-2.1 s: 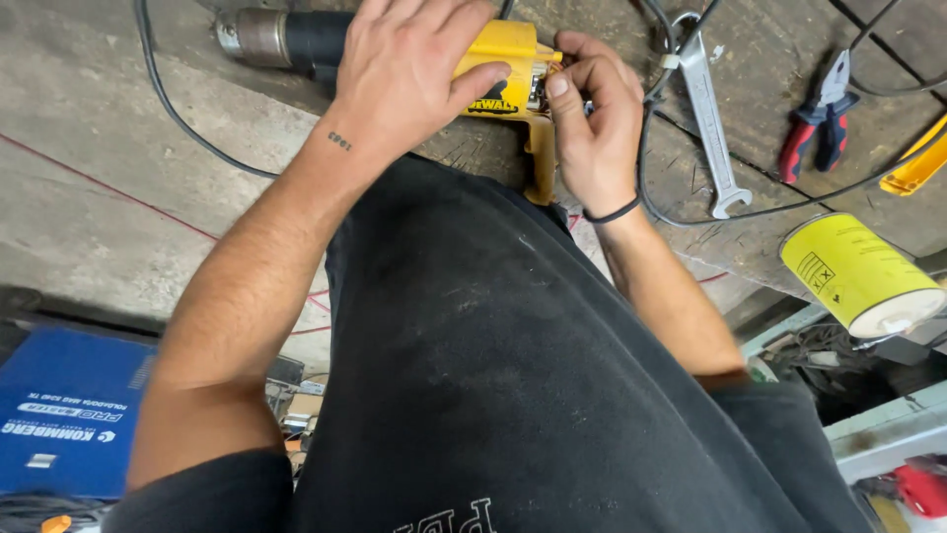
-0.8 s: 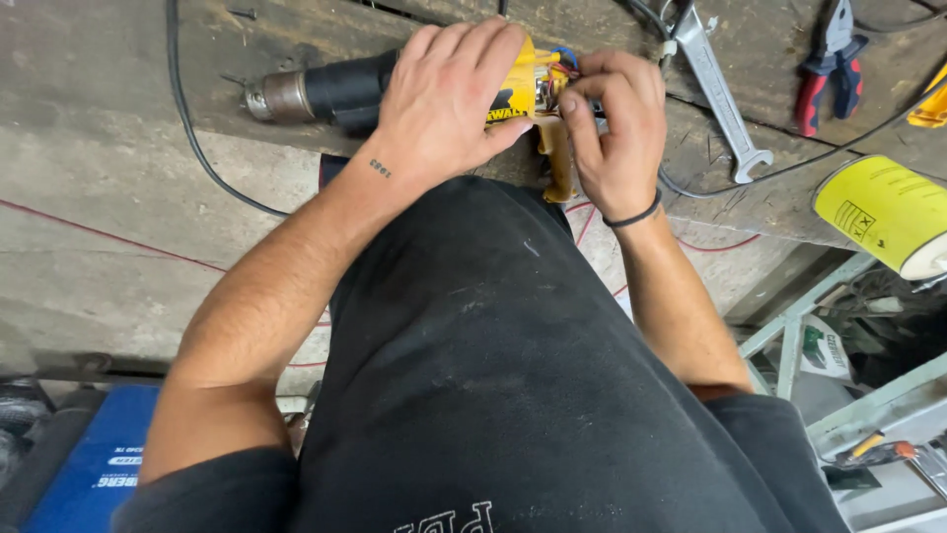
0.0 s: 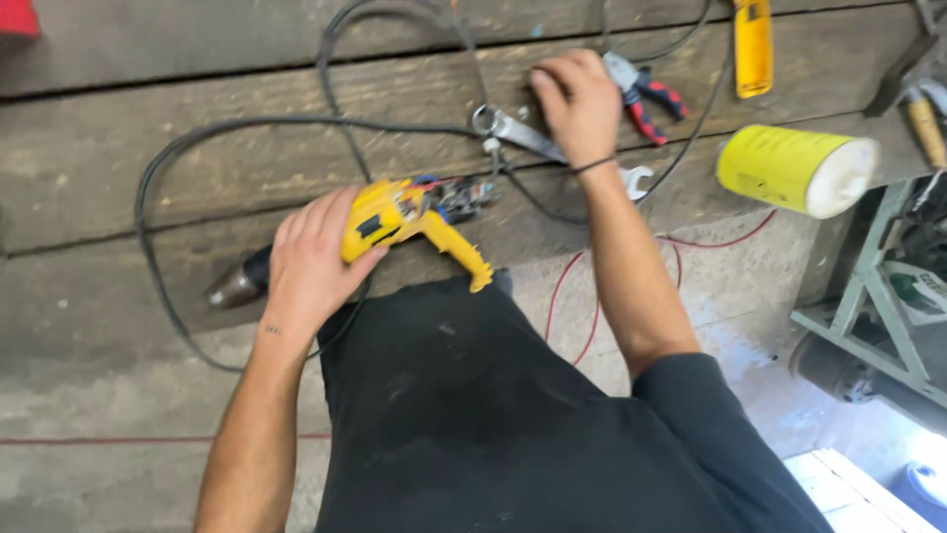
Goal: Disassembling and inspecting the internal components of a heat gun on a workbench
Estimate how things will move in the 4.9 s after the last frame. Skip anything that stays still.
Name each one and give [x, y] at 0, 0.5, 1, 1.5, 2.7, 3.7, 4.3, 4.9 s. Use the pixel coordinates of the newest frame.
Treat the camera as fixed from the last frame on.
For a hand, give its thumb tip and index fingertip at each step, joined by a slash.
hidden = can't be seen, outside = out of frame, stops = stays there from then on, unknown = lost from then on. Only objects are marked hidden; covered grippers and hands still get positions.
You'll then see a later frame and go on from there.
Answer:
yellow DeWalt corded power tool: [363, 227] [351, 238] [342, 228] stops
small dark metal bit: hidden hidden hidden hidden [418, 277] [405, 259] [385, 201] [391, 157]
left hand: [383, 252]/[357, 190] [372, 271]/[333, 226] [369, 371]/[333, 339] [406, 476]/[387, 452] [400, 282]/[403, 289] [393, 265]/[390, 269] [381, 270]/[378, 264] [375, 283]/[372, 277]
right hand: [536, 73]/[537, 69] outside outside [509, 256]/[522, 253] [433, 278]/[426, 272] [415, 257]/[411, 253] [404, 198]/[392, 194] [410, 174]/[412, 154]

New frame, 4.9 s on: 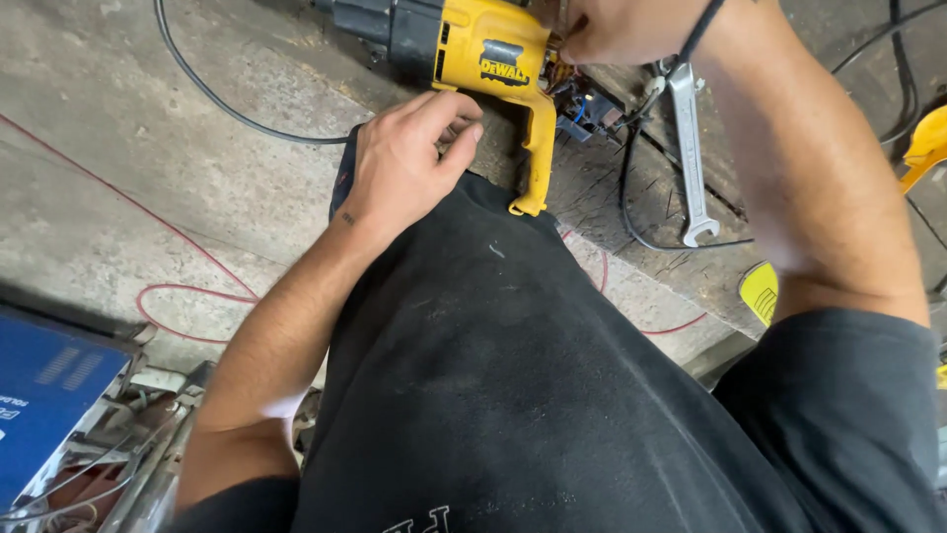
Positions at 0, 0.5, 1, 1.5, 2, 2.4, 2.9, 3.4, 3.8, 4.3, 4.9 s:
small dark metal bit: [562, 18] [568, 31] [575, 47] [583, 65] [560, 99] outside [866, 95] hidden hidden hidden hidden
left hand: [473, 128]/[474, 119] [477, 134]/[478, 127] [477, 136]/[479, 128] [492, 119]/[495, 107] [545, 118]/[512, 120] [519, 89]/[510, 93] [569, 129]/[556, 128] [499, 295]/[498, 285] [494, 290]/[498, 278] [517, 337]/[517, 324] [388, 284]/[390, 276]

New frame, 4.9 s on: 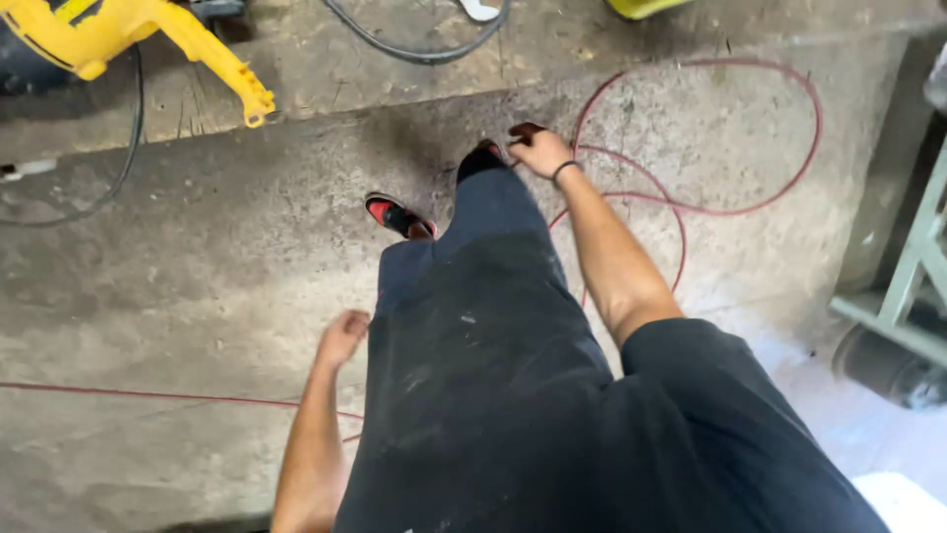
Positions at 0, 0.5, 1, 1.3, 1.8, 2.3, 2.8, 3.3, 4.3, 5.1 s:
left hand: [363, 320]/[366, 313] [396, 178]/[391, 177] [510, 213]/[499, 209] [470, 261]/[464, 256] [467, 271]/[460, 265] [476, 272]/[468, 266] [493, 265]/[484, 258] [482, 280]/[474, 276] [513, 280]/[498, 277] [519, 282]/[509, 280]
right hand: [506, 145]/[511, 129] [629, 77]/[629, 67] [632, 93]/[638, 86] [630, 150]/[629, 137] [630, 181]/[632, 161] [625, 176]/[625, 159] [623, 167]/[618, 158] [639, 121]/[639, 124] unknown

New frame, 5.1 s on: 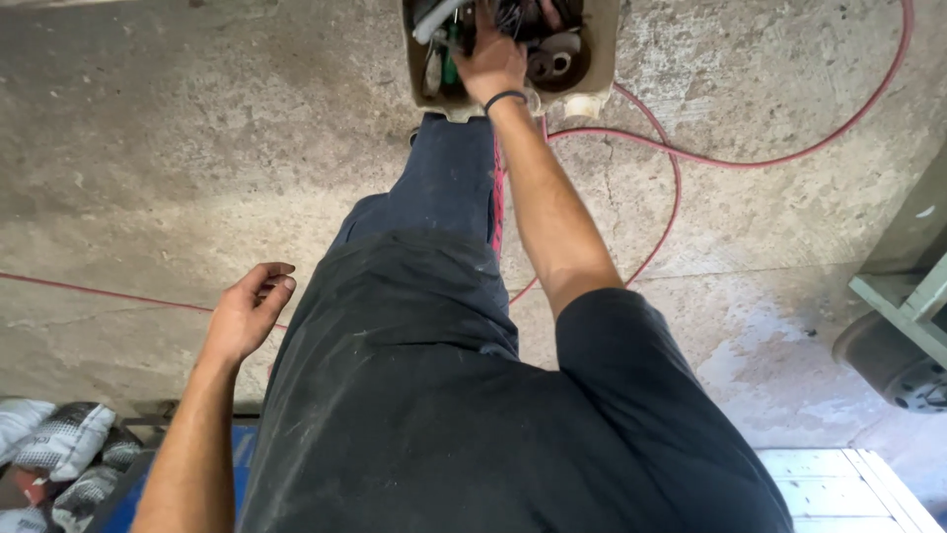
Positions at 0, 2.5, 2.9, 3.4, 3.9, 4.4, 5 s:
thin silver metal rod tool: hidden hidden hidden hidden [121, 55] outside outside
left hand: [290, 282]/[292, 272] [305, 279]/[307, 266] [318, 268]/[322, 259] [284, 189]/[302, 175] [84, 64]/[81, 59] outside outside
right hand: [452, 41]/outside outside outside [288, 173]/[288, 164] [145, 65]/[145, 41] outside outside

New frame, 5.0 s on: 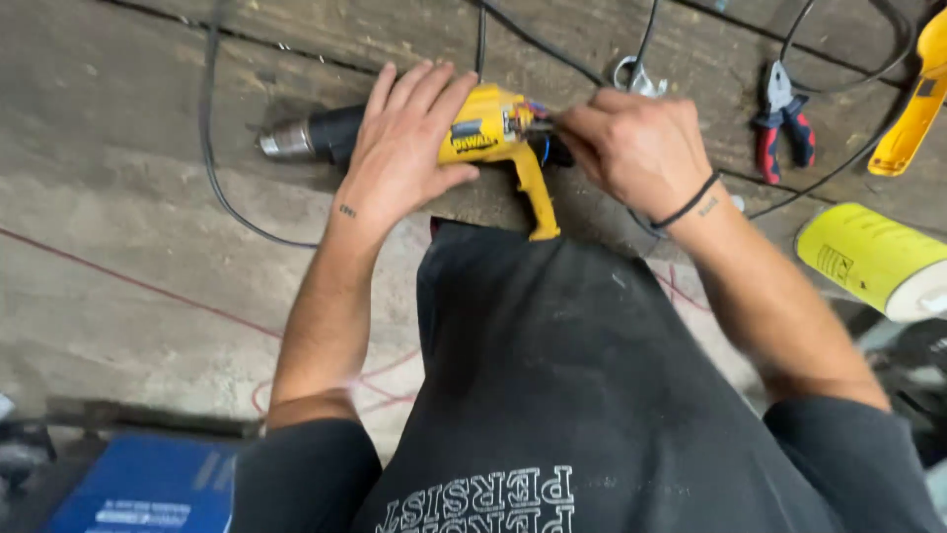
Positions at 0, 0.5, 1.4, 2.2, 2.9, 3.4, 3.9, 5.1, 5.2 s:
thin silver metal rod tool: [545, 124] [529, 116] [536, 101] [532, 121] [537, 114] [533, 119] [536, 121] [533, 113] [533, 111]
right hand: [559, 131]/[570, 124] [546, 113]/[572, 119] [563, 96]/[569, 106] [547, 110]/[551, 110] [550, 107]/[564, 104] [548, 116]/[548, 118] [555, 115]/[554, 119] [541, 109]/[545, 97] [543, 105]/[544, 102]

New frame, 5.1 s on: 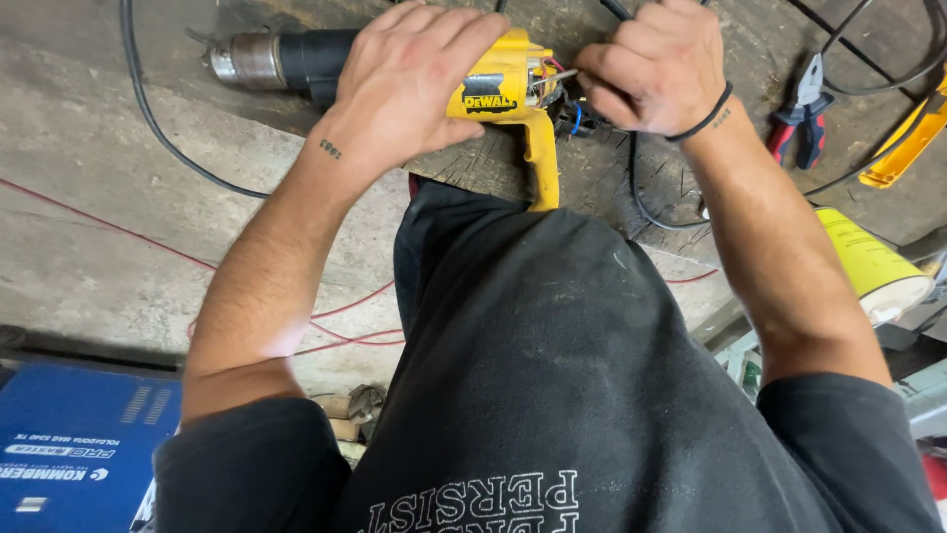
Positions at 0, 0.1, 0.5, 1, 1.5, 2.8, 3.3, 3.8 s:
yellow DeWalt corded power tool: [447, 74] [447, 74] [445, 72] [446, 71] [446, 71] [457, 137] [456, 163] [451, 156]
thin silver metal rod tool: [565, 74] [565, 72] [563, 74] [567, 76] [566, 72] [695, 259] [682, 291] [669, 267]
left hand: [473, 140]/[499, 31] [474, 140]/[500, 30] [479, 138]/[498, 30] [476, 143]/[499, 28] [474, 141]/[514, 9] [461, 149]/[492, 104] [466, 164]/[488, 137] [481, 162]/[489, 159]
right hand: [577, 72]/[582, 56] [579, 67]/[579, 62] [581, 68]/[581, 73] [583, 75]/[583, 75] [580, 72]/[576, 60] [563, 202]/[559, 181] [558, 218]/[563, 195] [555, 201]/[558, 183]

